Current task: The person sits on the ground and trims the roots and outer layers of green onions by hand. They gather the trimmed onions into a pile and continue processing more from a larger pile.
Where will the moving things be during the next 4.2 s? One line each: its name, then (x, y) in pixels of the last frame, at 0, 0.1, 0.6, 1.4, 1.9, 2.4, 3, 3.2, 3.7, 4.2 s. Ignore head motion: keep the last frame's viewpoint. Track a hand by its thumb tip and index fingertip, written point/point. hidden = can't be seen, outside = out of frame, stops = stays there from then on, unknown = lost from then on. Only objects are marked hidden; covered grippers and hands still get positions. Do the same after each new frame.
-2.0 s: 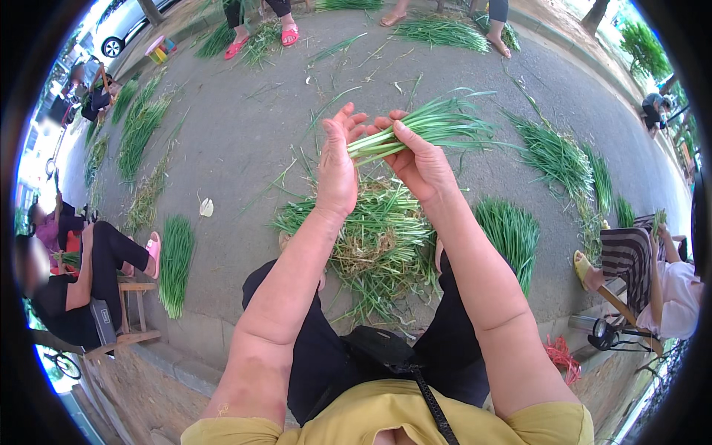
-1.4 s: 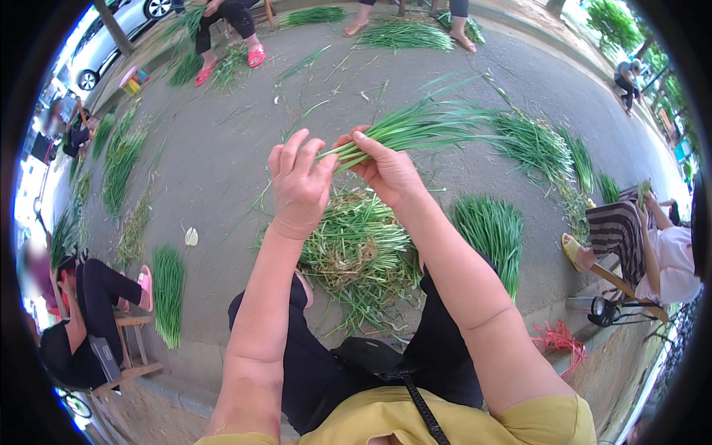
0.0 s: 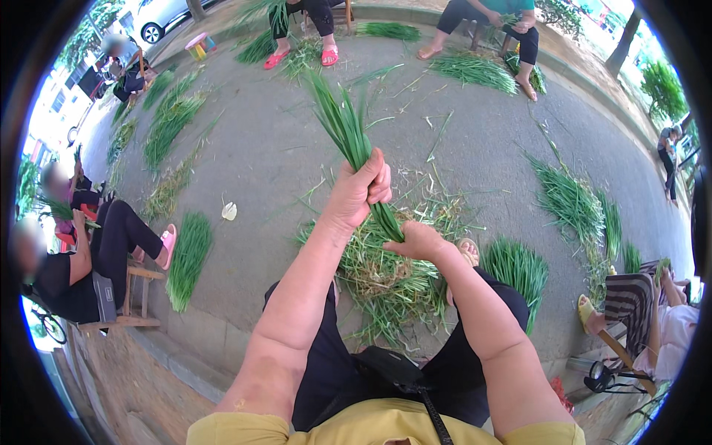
bunch of trimmed green onions: (360, 162) (362, 163) (391, 186) (366, 175) (368, 177) (378, 166) (378, 172) (379, 174) (379, 169) (371, 175)
left hand: (378, 150)/(372, 183) (372, 149)/(375, 181) (295, 141)/(373, 133) (399, 173)/(403, 178) (389, 164)/(395, 191) (386, 172)/(386, 173) (380, 159)/(359, 167) (381, 159)/(359, 166) (383, 162)/(365, 166) (375, 160)/(357, 166)
right hand: (385, 250)/(403, 245) (384, 252)/(401, 248) (382, 244)/(393, 258) (390, 246)/(403, 245) (398, 243)/(413, 227) (496, 161)/(488, 160) (490, 188)/(480, 189) (479, 204)/(473, 205) (489, 160)/(483, 163) (488, 159)/(484, 157)

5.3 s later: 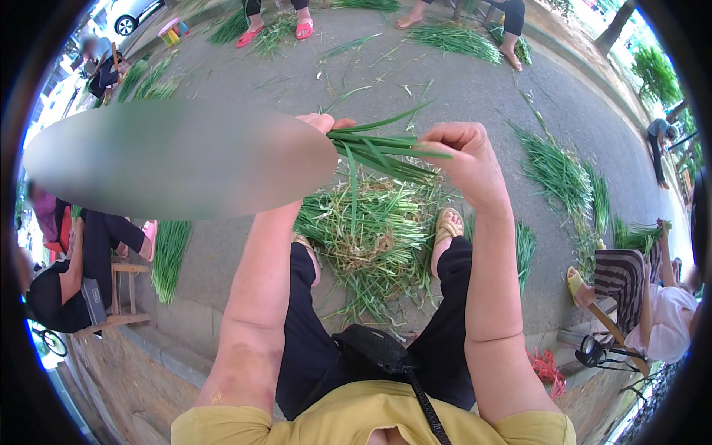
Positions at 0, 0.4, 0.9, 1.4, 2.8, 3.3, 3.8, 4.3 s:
bunch of trimmed green onions: (339, 140) (330, 129) (330, 126) (342, 128) (336, 129) (347, 139) (343, 136) (347, 142)
left hand: (348, 126)/(332, 133) (338, 116)/(315, 128) (341, 114)/(317, 127) (350, 120)/(331, 127) (365, 124)/(346, 150) (364, 140)/(351, 150) (372, 137)/(353, 155) (378, 135)/(363, 155)
right hand: (417, 146)/(417, 150) (488, 131)/(491, 126) (427, 155)/(414, 168) (373, 182)/(369, 198) (426, 132)/(424, 126) (409, 137)/(404, 134) (458, 120)/(457, 118) (472, 118)/(472, 113)

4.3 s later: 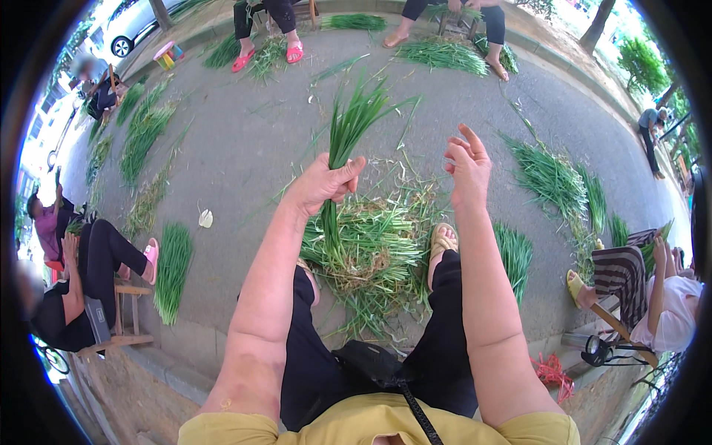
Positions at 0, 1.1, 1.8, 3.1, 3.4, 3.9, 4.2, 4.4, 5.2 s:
bunch of trimmed green onions: (336, 167) (333, 156) (296, 183) (525, 283) (513, 298) (522, 300) (534, 296) stops
left hand: (363, 160)/(351, 179) (354, 152)/(348, 169) (259, 136)/(273, 157) (288, 169)/(291, 166) (297, 172)/(300, 170) (314, 184)/(316, 181) (320, 191)/(322, 188) (327, 192)/(328, 190) (328, 195)/(328, 192)
right hand: (453, 135)/(454, 130) (405, 171)/(411, 169) (343, 240)/(351, 230) (526, 298)/(528, 300) (502, 315)/(517, 321) (501, 326)/(518, 318) (488, 325)/(514, 318) stops

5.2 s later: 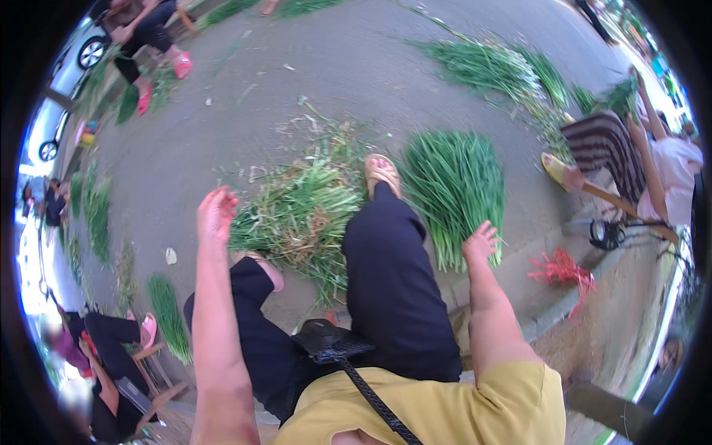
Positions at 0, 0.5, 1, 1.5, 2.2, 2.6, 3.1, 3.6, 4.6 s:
bunch of untrimmed green onions with dry skins: hidden hidden hidden hidden hidden (300, 230) (302, 219) (312, 214) (283, 213)
left hand: (223, 190)/(224, 187) (228, 199)/(226, 187) (243, 190)/(232, 181) (147, 208)/(162, 179) (317, 255)/(313, 242) (303, 236)/(300, 235) (299, 222)/(301, 222) (318, 226)/(314, 207) (286, 224)/(280, 210)
right hand: (474, 239)/(490, 221) (462, 212)/(479, 190) (243, 201)/(243, 168) (275, 162)/(289, 141) (262, 152)/(276, 138) (261, 157)/(274, 140) (261, 160)/(274, 144) (268, 157)/(282, 145) (271, 187)/(283, 170)

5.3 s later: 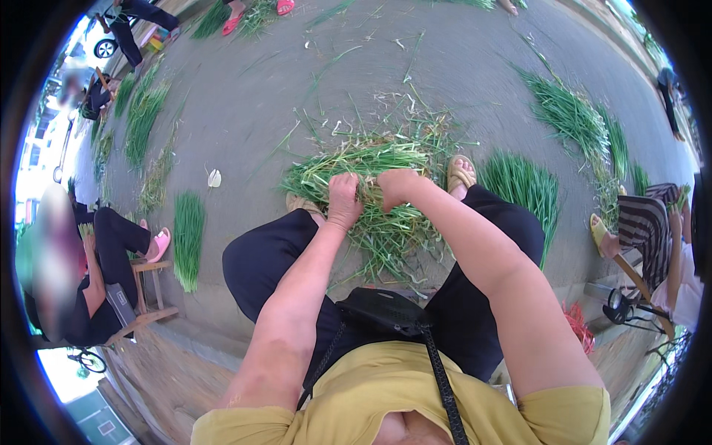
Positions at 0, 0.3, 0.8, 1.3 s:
bunch of untrimmed green onions with dry skins: (354, 169) (347, 171) (359, 119) (354, 65)
left hand: (359, 190)/(358, 178) (358, 185)/(354, 170) (348, 174)/(331, 133) (365, 142)/(356, 121)
right hand: (389, 215)/(384, 185) (362, 206)/(370, 200) (394, 121)/(401, 132) (415, 80)/(411, 91)

